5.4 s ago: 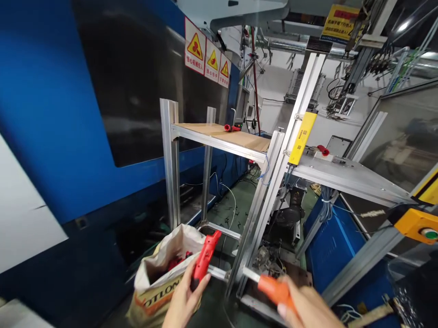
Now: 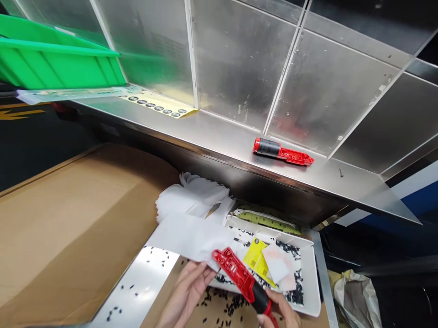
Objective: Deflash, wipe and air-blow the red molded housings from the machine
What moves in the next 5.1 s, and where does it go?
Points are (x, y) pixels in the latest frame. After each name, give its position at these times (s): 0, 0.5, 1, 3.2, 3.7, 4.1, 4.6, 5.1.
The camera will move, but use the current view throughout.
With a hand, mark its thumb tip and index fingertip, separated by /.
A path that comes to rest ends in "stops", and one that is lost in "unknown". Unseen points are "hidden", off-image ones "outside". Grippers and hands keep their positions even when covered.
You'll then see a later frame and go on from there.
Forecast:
white foam sleeve: (188, 239) (221, 286) (245, 325) hidden hidden hidden hidden hidden
left hand: (207, 255)/(202, 261) (216, 284)/(221, 280) outside/(246, 299) unknown

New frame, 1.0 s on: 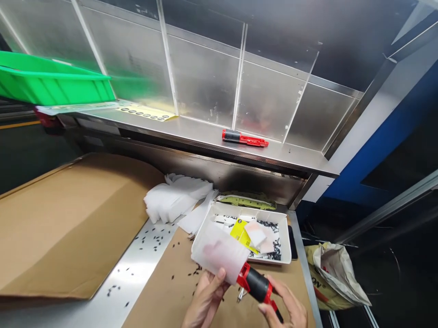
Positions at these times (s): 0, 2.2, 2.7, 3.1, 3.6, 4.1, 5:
red housing with black grip: (275, 311) (275, 311) (264, 296) (272, 291) (253, 308) (250, 321) (250, 297)

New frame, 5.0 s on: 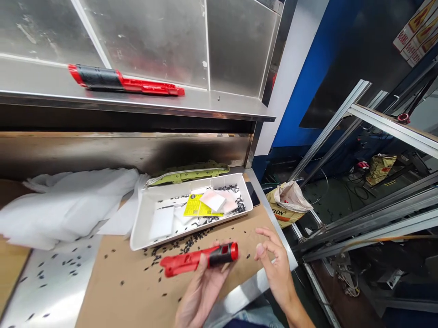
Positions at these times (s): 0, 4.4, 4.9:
red housing with black grip: (200, 260) (226, 275) (228, 274)
left hand: (208, 253)/(215, 245) (210, 277)/(220, 258) (206, 272)/(213, 260)
right hand: (256, 244)/(252, 259) (233, 322)/(238, 319) unknown

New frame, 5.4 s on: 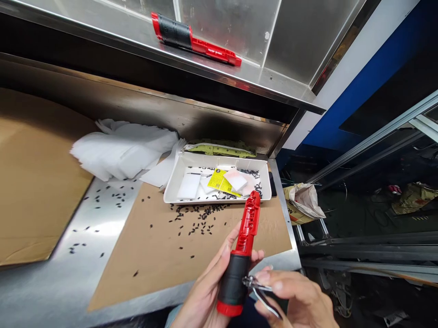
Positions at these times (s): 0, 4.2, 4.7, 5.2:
red housing with black grip: (242, 251) (176, 209) stops
red housing with black grip: hidden (269, 218) (227, 255) (222, 240)
metal nail clippers: (263, 294) hidden (249, 217) (249, 217)
right hand: (266, 299)/(273, 294) (314, 227)/(307, 222) (274, 248)/(268, 247) (266, 237)/(263, 232)

